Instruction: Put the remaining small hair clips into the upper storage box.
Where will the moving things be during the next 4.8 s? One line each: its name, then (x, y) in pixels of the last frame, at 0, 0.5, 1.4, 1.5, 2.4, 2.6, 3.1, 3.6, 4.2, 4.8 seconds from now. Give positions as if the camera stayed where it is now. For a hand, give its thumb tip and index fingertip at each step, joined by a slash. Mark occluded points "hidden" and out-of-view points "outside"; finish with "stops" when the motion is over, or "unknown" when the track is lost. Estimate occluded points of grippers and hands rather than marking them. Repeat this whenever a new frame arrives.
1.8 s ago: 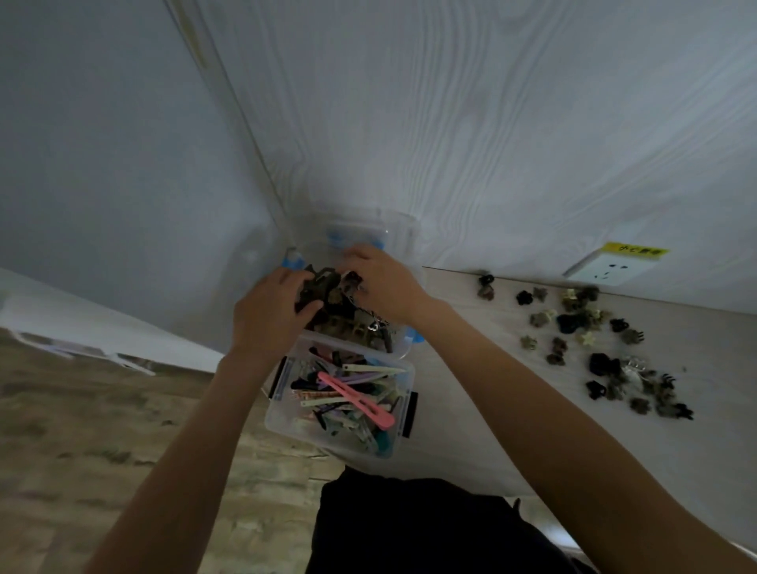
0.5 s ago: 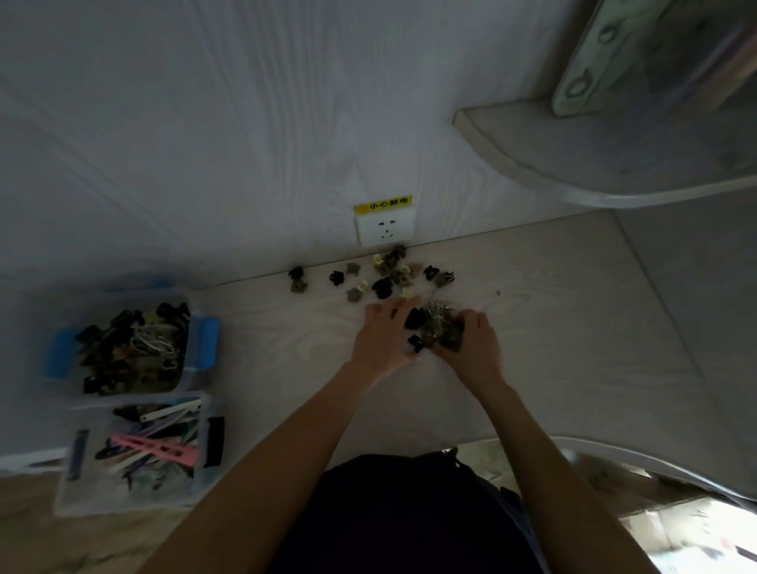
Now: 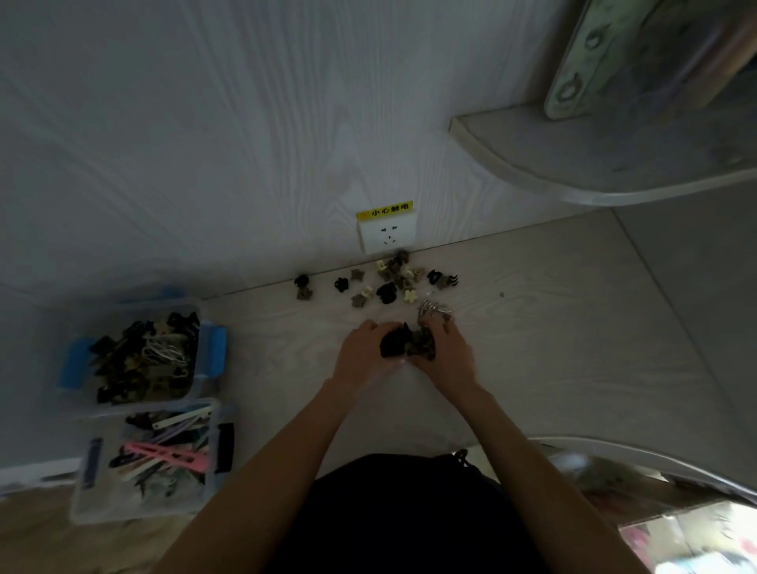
bunch of dark small hair clips: (409, 342) (385, 353) (273, 331) (201, 333) hidden hidden hidden hidden hidden hidden
bunch of black and beige flower hair clips: (392, 282) (392, 282) (392, 282) (392, 282) (392, 282) (392, 282) (387, 282) (353, 311) (353, 319) (362, 316)
left hand: (406, 357)/(398, 323) (381, 358)/(375, 335) (298, 341)/(286, 305) (239, 338)/(226, 302) (116, 348)/(114, 328) (245, 320)/(243, 295) (358, 314)/(311, 269) (352, 330)/(334, 300) (358, 337)/(337, 311) (351, 330)/(344, 317)
right hand: (409, 353)/(419, 320) (399, 353)/(408, 337) (302, 337)/(309, 312) (241, 337)/(252, 313) (168, 342)/(152, 327) (310, 318)/(300, 303) (396, 306)/(423, 249) (359, 333)/(368, 293) (356, 329)/(363, 297) (363, 318)/(370, 306)

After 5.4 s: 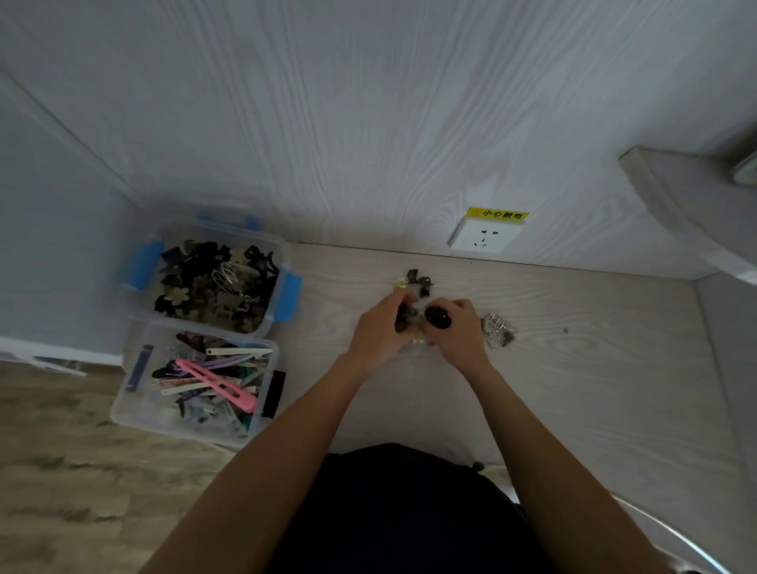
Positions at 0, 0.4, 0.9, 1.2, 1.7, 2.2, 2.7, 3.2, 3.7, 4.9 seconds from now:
bunch of black and beige flower hair clips: (421, 316) (326, 266) (189, 259) (195, 272) hidden hidden hidden hidden hidden hidden
small bunch of brown and yellow hair clips: (416, 282) (416, 282) (416, 282) (416, 282) (416, 282) (420, 283) (410, 322) (386, 324) (361, 318) hidden
left hand: (421, 328)/(415, 303) (316, 276)/(312, 262) (183, 278)/(166, 253) (169, 285)/(169, 266) (288, 288)/(293, 274) (425, 352)/(436, 270) (411, 341)/(418, 316) (393, 334)/(396, 320) (368, 329)/(370, 313) (362, 297)/(366, 290)
right hand: (419, 323)/(423, 313) (322, 267)/(330, 253) (196, 240)/(212, 237) (204, 276)/(213, 259) (361, 308)/(350, 296) (474, 348)/(492, 308) (442, 344)/(452, 307) (397, 355)/(408, 320) (413, 352)/(419, 349) (427, 321)/(428, 309)

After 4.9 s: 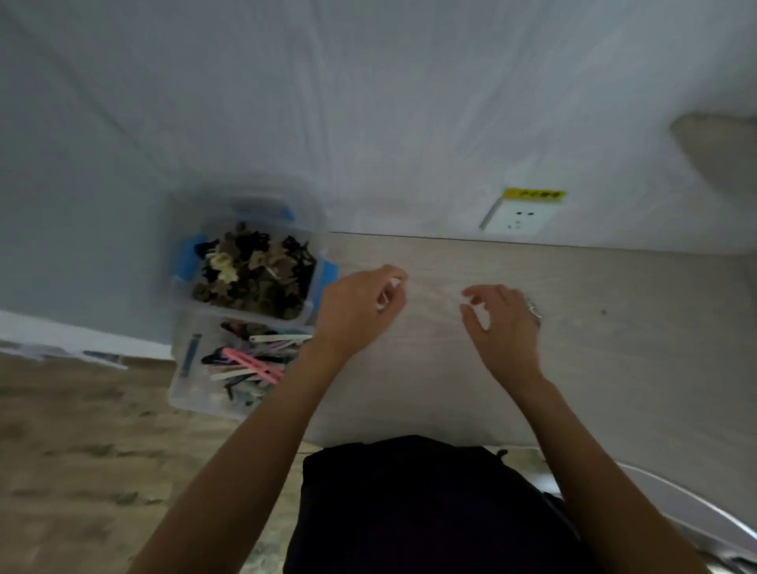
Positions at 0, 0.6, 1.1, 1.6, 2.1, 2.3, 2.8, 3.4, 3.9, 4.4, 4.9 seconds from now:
silver metal claw clip: (532, 311) (505, 316) (487, 292) (522, 336) (343, 260) (289, 245) (289, 239) (262, 242) (260, 277) (228, 273) (227, 272)
left hand: (403, 281)/(406, 275) (494, 309)/(496, 301) (404, 287)/(397, 284) (489, 351)/(491, 344) (249, 279)/(242, 263) (226, 286)/(224, 266) (222, 267)/(229, 250) (231, 262)/(229, 231) (218, 280)/(223, 246) (208, 281)/(220, 251) (227, 274)/(235, 264)
right hand: (467, 304)/(467, 293) (497, 328)/(505, 305) (465, 298)/(485, 280) (513, 338)/(529, 332) (323, 268)/(340, 250) (282, 257)/(292, 233) (261, 287)/(242, 259) (275, 240)/(265, 229) (279, 280)/(270, 273) (240, 280)/(239, 267) (286, 277)/(282, 268)

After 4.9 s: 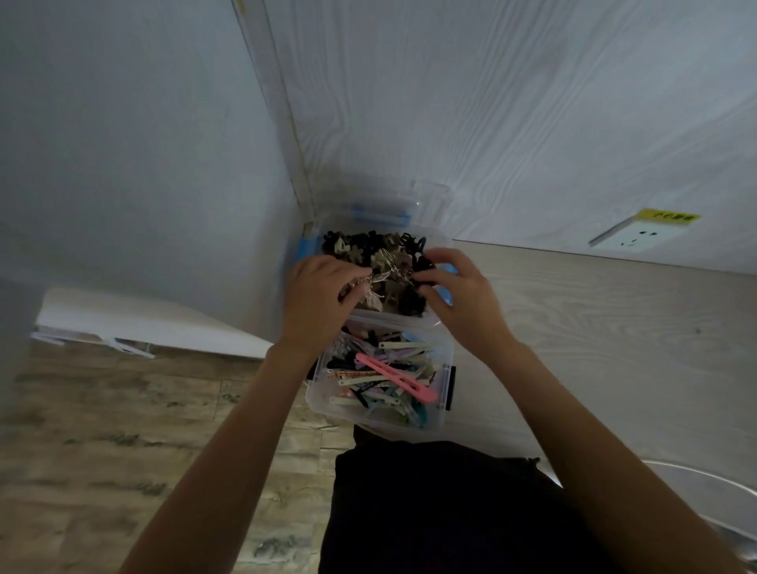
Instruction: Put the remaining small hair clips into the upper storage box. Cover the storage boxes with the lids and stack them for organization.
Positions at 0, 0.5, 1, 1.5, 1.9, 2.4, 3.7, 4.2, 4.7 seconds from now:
silver metal claw clip: (374, 279) (416, 285) (429, 272) (426, 286) hidden hidden hidden hidden hidden
clear lid with blue handle: (381, 209) (381, 209) (381, 209) (381, 209) (381, 209) (381, 209) (384, 262) (386, 262) (401, 259)
left hand: (367, 281)/(366, 270) (419, 289)/(421, 275) (436, 270)/(434, 262) (430, 288)/(430, 269) (355, 333)/(347, 310) (321, 292)/(310, 271) (321, 268)/(317, 241) (324, 268)/(314, 247) (342, 260)/(330, 236)
right hand: (425, 286)/(418, 276) (448, 296)/(449, 277) (441, 295)/(444, 276) (444, 291)/(446, 268) (394, 396)/(379, 360) (460, 232)/(451, 204) (444, 280)/(459, 260) (441, 274)/(463, 254) (469, 270)/(480, 262)

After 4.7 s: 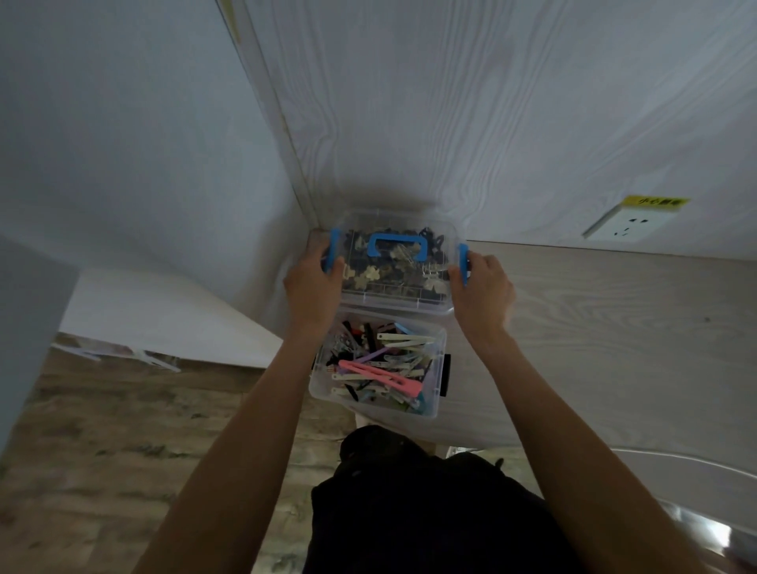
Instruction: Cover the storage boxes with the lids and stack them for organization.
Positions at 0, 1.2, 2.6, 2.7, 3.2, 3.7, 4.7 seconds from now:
clear lid with blue handle: (396, 254) (416, 256) stops
clear storage box with black latches: (380, 366) (458, 375) (513, 373) (506, 371) (495, 369) (501, 376) (412, 236)
clear lid with white cartoon sticker: hidden (356, 359) (509, 361) (503, 360) (493, 359) (499, 366) (412, 219)
left hand: (339, 255)/(329, 235) (350, 346)/(329, 323) (462, 351)/(443, 325) (453, 348)/(438, 325) (443, 356)/(428, 348) (441, 359)/(429, 338) (364, 244)/(344, 224)
right hand: (458, 260)/(471, 254) (510, 359)/(509, 338) (557, 364)/(555, 357) (553, 364)/(551, 358) (555, 364)/(560, 353) (556, 379)/(563, 362) (469, 251)/(489, 232)

